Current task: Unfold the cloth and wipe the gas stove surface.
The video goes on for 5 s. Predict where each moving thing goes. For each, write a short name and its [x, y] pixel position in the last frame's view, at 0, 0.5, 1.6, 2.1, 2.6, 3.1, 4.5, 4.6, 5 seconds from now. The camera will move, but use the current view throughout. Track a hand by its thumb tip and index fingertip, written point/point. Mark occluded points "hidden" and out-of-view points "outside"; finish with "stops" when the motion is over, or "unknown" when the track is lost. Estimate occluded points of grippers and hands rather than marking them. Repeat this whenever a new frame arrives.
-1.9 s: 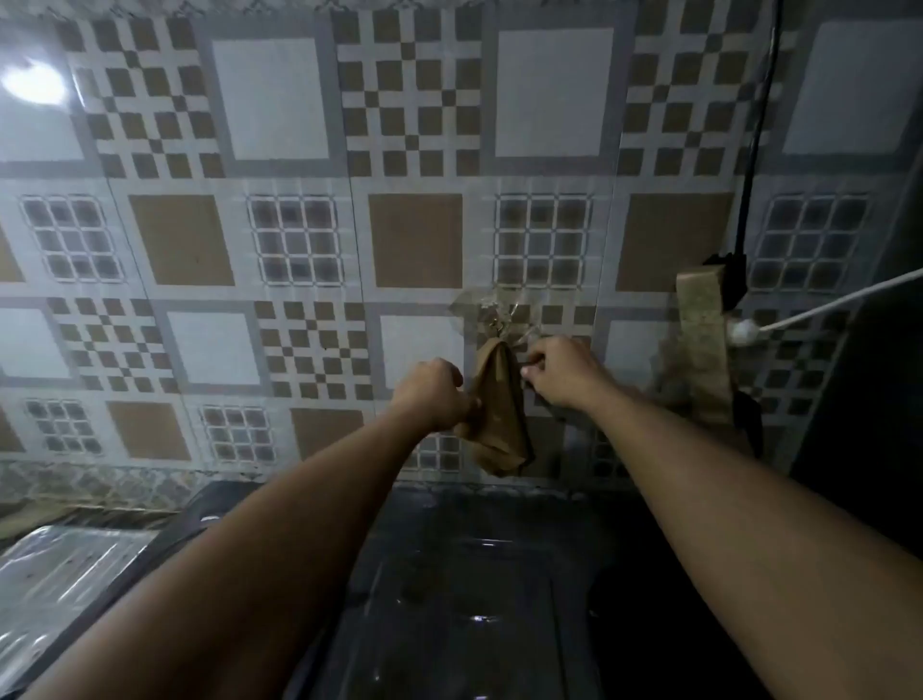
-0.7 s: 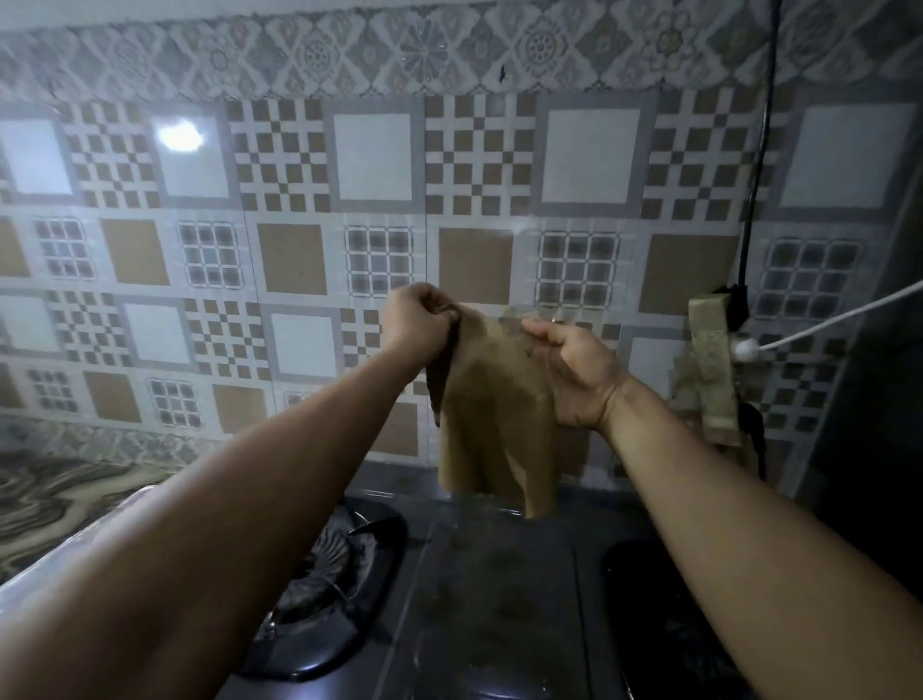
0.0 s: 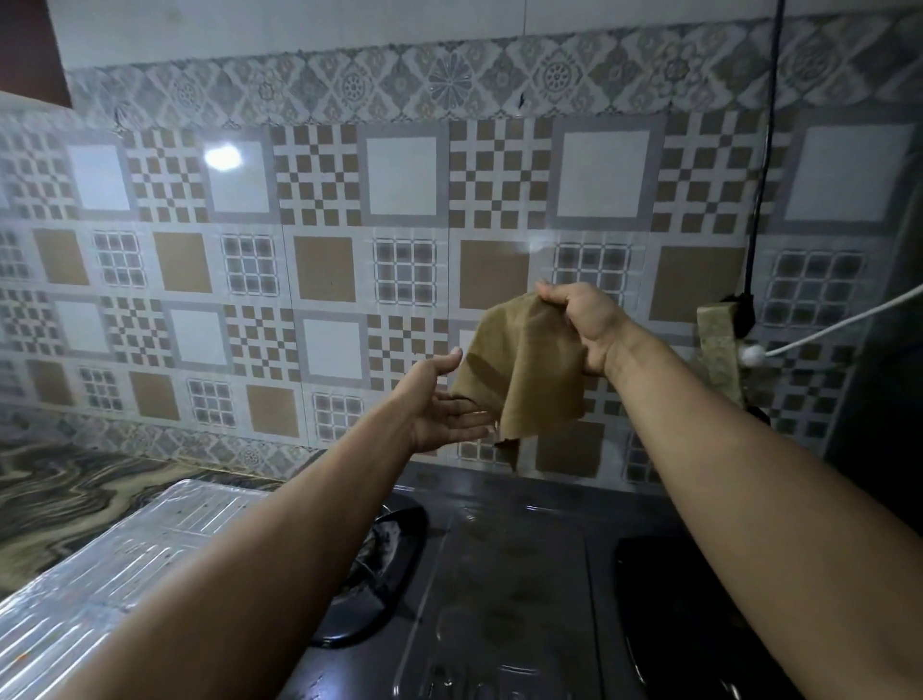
brown cleaning cloth: [522, 368] [554, 377] [509, 385] [503, 428] [527, 422] [475, 504] [314, 470] [318, 469] [410, 476]
left hand: [467, 354]/[478, 401] [502, 363]/[511, 402] [439, 337]/[443, 343] [500, 362]/[504, 380] [524, 375]/[522, 389] [339, 479]/[309, 466] [315, 497]/[295, 479] stops
right hand: [533, 283]/[520, 309] [550, 287]/[546, 307] [566, 335]/[566, 341] [528, 344]/[508, 378] [563, 377]/[504, 402] [465, 492]/[485, 466] [310, 481]/[312, 445] [308, 482]/[321, 445] [394, 477]/[417, 454]

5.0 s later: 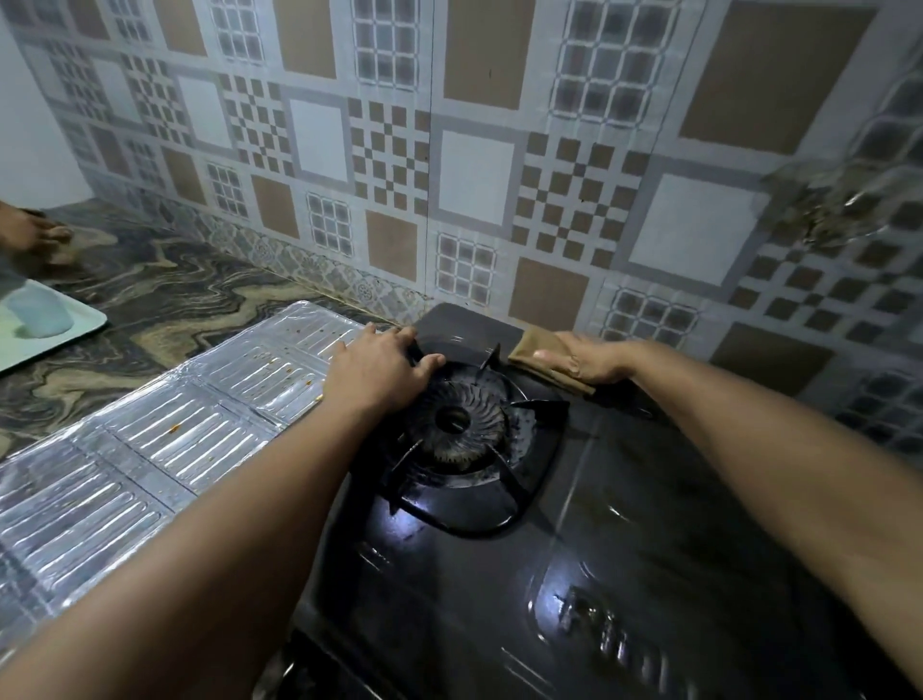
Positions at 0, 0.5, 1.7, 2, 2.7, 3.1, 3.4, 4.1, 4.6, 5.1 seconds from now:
brown cleaning cloth: [545, 357] [576, 385] outside outside outside outside outside outside outside outside
left hand: [441, 353]/[412, 331] [501, 348]/[474, 323] outside outside outside outside outside outside/[912, 663] outside/[905, 659] outside/[893, 678]
right hand: [530, 355]/[554, 332] [564, 378]/[561, 352] outside/[898, 460] outside outside outside outside outside outside outside

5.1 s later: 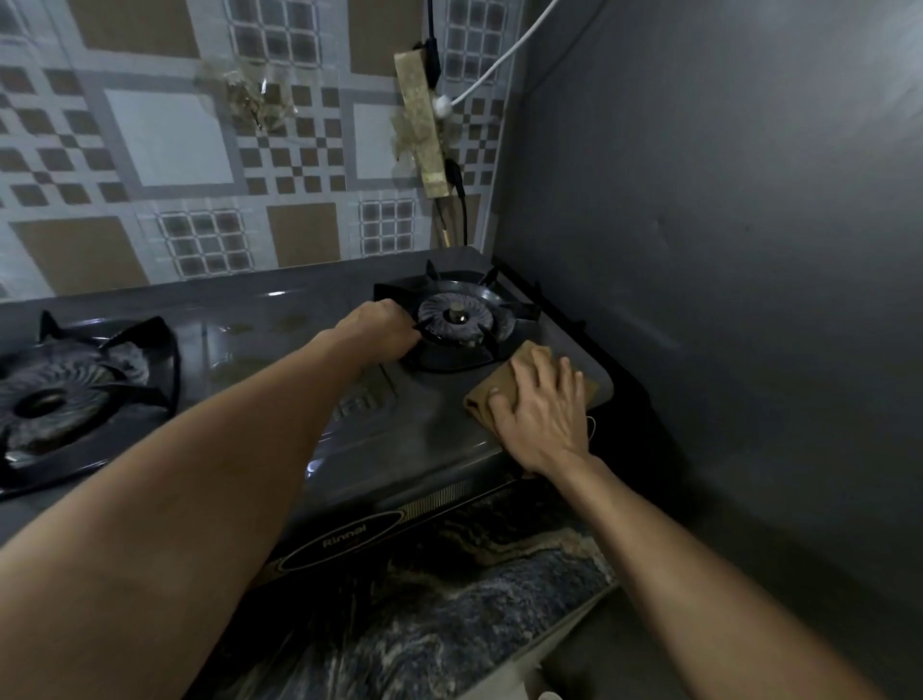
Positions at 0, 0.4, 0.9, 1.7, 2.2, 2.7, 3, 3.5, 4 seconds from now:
brown cleaning cloth: [512, 387] [386, 427] [325, 372] [244, 299] [222, 338] [261, 341] [277, 334] [309, 357] [272, 408]
left hand: [414, 333]/[408, 341] [358, 297]/[355, 303] [197, 314]/[164, 309] [166, 318]/[156, 328] [153, 318]/[123, 301] [159, 314]/[130, 309] [150, 308]/[138, 315] [150, 313]/[160, 333] [134, 308]/[151, 331]
right hand: [497, 391]/[519, 361] [366, 434]/[385, 379] [306, 372]/[344, 309] [220, 305]/[231, 271] [208, 335]/[187, 305] [256, 348]/[254, 315] [253, 344]/[264, 307] [292, 363]/[308, 325] [267, 421]/[261, 371]

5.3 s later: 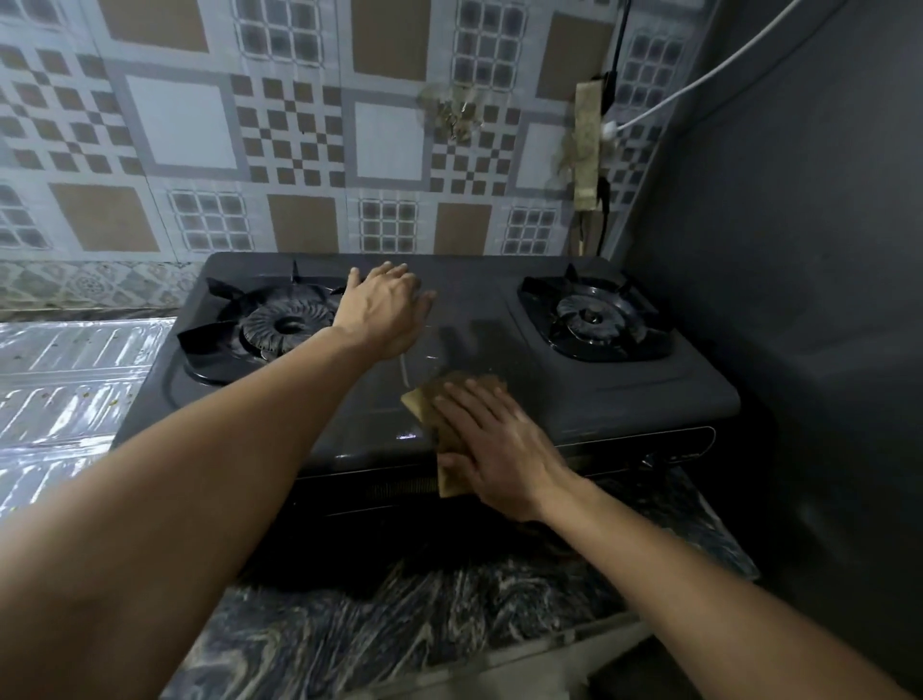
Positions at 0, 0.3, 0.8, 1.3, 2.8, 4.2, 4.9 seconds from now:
brown cleaning cloth: [444, 426] [540, 417] [680, 404] [711, 400] [225, 424] [369, 442] [305, 429]
left hand: [429, 289]/[414, 290] [466, 354]/[460, 357] [548, 396]/[540, 390] [575, 400]/[549, 404] [115, 499]/[145, 487] [81, 495]/[106, 497] [111, 483]/[128, 486]
right hand: [447, 455]/[447, 405] [532, 446]/[533, 390] [679, 403]/[680, 368] [686, 410]/[685, 378] [236, 469]/[206, 411] [363, 425]/[344, 445] [318, 448]/[288, 393]

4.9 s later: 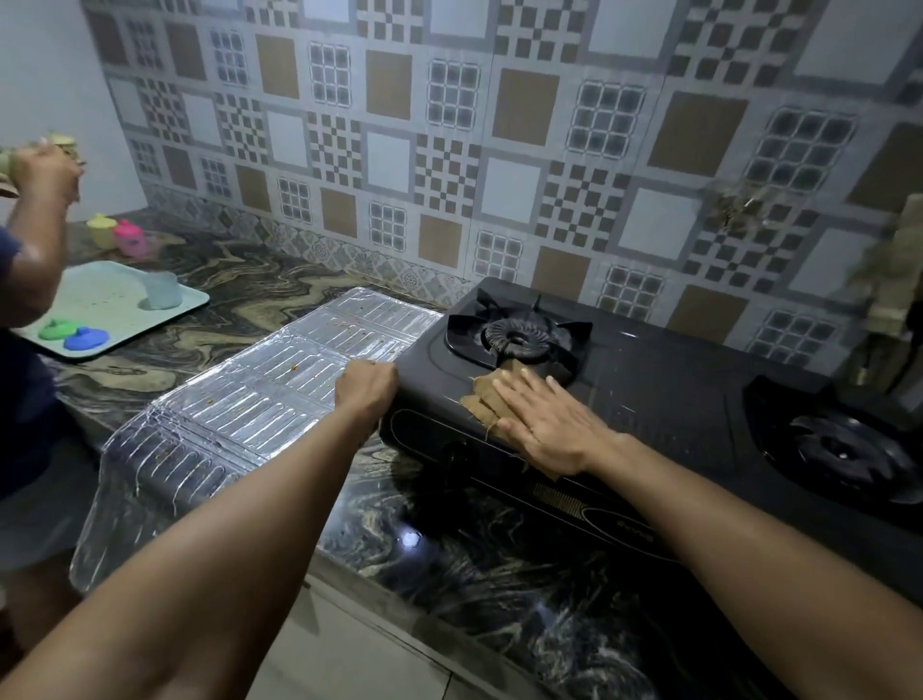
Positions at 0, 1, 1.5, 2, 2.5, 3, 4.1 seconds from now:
brown cleaning cloth: [498, 401] [387, 376] [426, 357] [448, 318] [456, 315] [459, 293] [490, 291]
left hand: [387, 376]/[392, 384] [343, 369]/[353, 376] [353, 350]/[360, 355] [390, 330]/[397, 333] [409, 322]/[415, 324] [428, 309]/[438, 308] [487, 287]/[478, 290]
right hand: [501, 418]/[497, 373] [380, 354]/[384, 364] [395, 341]/[405, 346] [423, 308]/[442, 315] [456, 308]/[443, 310] [476, 288]/[460, 289] [496, 295]/[498, 288]

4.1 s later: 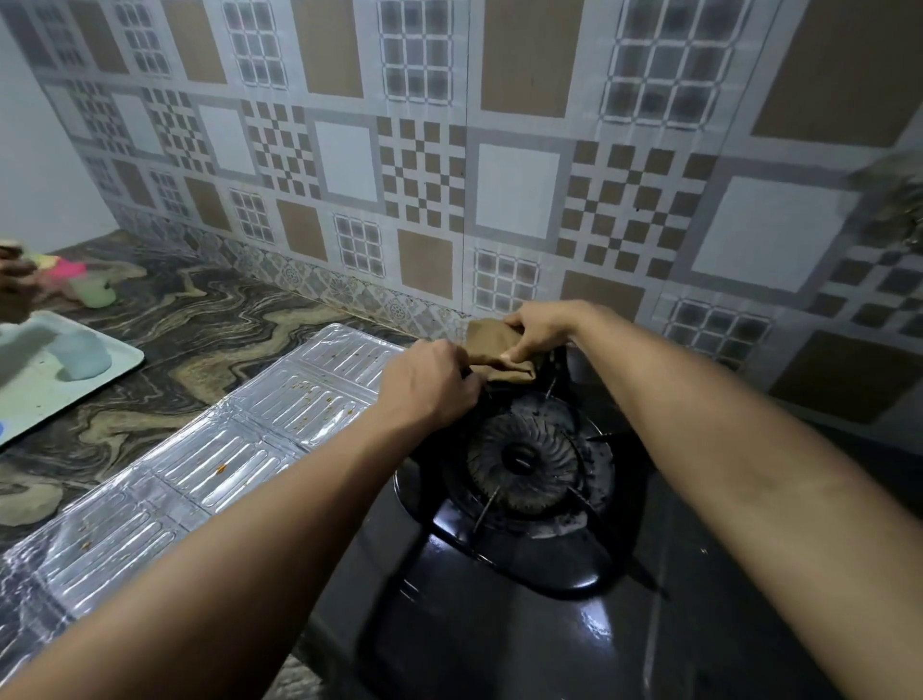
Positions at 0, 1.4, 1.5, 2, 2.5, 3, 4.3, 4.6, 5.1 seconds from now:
brown cleaning cloth: [496, 351] [685, 473] [690, 460] [793, 464] outside outside outside outside outside
left hand: [479, 370]/[469, 368] [652, 439]/[639, 431] [650, 446]/[641, 432] [775, 447]/[701, 427] outside outside outside outside/[864, 525] [720, 529]/[671, 452]
right hand: [503, 362]/[511, 343] [687, 475]/[727, 438] [688, 456]/[732, 423] [803, 473]/[824, 422] outside outside outside outside outside

